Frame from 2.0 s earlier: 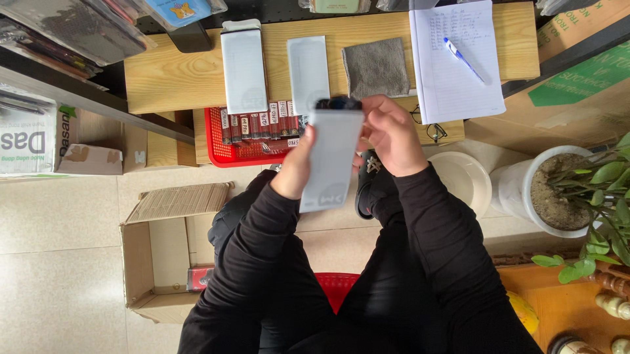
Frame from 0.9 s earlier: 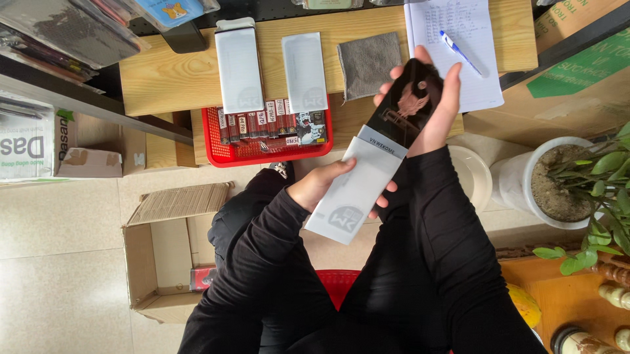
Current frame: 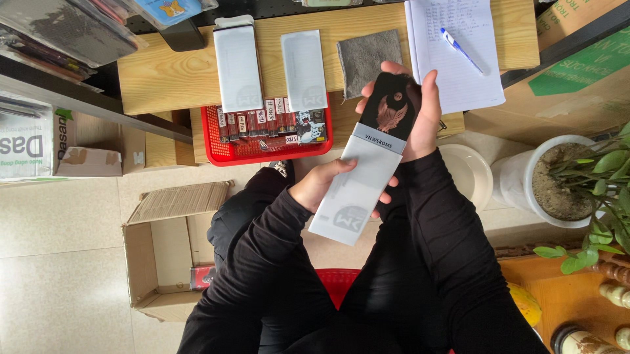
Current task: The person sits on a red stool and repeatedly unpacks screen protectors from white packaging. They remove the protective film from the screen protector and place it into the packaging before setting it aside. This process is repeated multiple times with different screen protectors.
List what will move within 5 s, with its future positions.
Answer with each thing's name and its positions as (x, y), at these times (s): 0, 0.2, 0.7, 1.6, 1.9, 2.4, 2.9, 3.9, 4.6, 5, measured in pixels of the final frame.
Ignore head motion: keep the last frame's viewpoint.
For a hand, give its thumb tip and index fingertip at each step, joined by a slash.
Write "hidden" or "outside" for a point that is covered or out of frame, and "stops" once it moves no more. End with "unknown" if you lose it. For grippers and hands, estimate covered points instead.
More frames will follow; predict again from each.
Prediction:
white packaging sleeve: (357, 186) (357, 192) (348, 190) (326, 209) (318, 205) (254, 140) (305, 199) (291, 194) (311, 207) (267, 75)
black screen protector with wing logo: (392, 110) (404, 108) (387, 121) (331, 152) (320, 147) (273, 125) (306, 141) (290, 134) (322, 151) (283, 131)
left hand: (356, 166)/(395, 166) (359, 180)/(397, 179) (340, 146)/(393, 160) (306, 128)/(344, 126) (286, 117)/(322, 109) (235, 104)/(287, 89) (276, 116)/(315, 107) (250, 105)/(304, 98) (301, 122)/(336, 115) (248, 102)/(303, 99)
right hand: (435, 77)/(387, 71) (462, 66)/(411, 58) (450, 71)/(398, 62) (351, 143)/(339, 92) (333, 166)/(313, 117) (291, 220)/(267, 183) (315, 179)/(294, 142) (296, 215)/(272, 181) (345, 154)/(338, 100) (291, 232)/(263, 197)

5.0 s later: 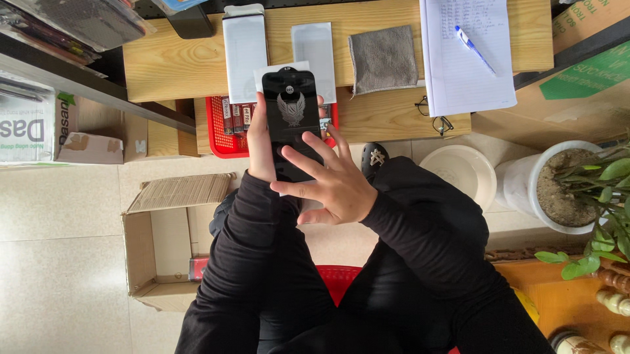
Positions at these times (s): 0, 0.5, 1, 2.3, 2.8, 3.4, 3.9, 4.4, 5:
white packaging sleeve: (279, 68) (312, 198) (326, 105) (299, 91) (278, 70) (290, 162) (295, 169) stops
black screen protector with wing logo: (292, 126) (321, 142) (336, 156) (323, 143) (297, 127) (263, 112) (280, 116) (273, 117) (293, 123)
left hand: (258, 95)/(315, 93) (296, 110)/(327, 109) (324, 122)/(350, 117) (291, 112)/(315, 100) (264, 103)/(306, 89) (226, 99)/(261, 75) (231, 93)/(276, 78) (223, 97)/(272, 81) (251, 99)/(296, 90)
right hand: (298, 229)/(270, 192) (321, 185)/(297, 147) (351, 155)/(337, 102) (357, 140)/(350, 87) (344, 157)/(320, 117) (339, 188)/(305, 154) (318, 206)/(297, 167) (335, 190)/(320, 146) (318, 216)/(301, 178)

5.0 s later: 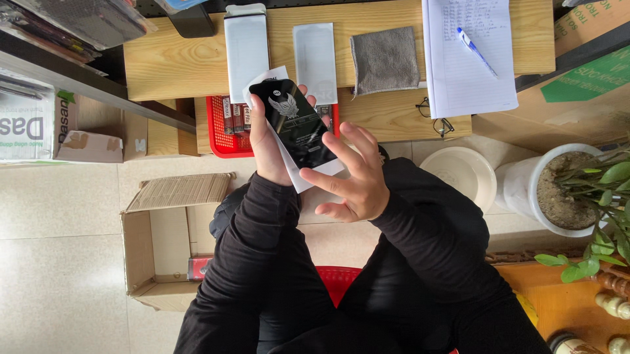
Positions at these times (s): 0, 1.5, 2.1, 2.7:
white packaging sleeve: (292, 169) (327, 133) (318, 128) (319, 134)
black screen protector with wing logo: (294, 124) (339, 138) (381, 146) (372, 149)
left hand: (253, 99)/(298, 91) (365, 158)/(332, 94) (337, 128)/(325, 94) (333, 134)/(328, 100)
right hand: (319, 218)/(302, 180) (342, 142)/(353, 94) (418, 109)/(379, 78) (407, 117)/(367, 88)

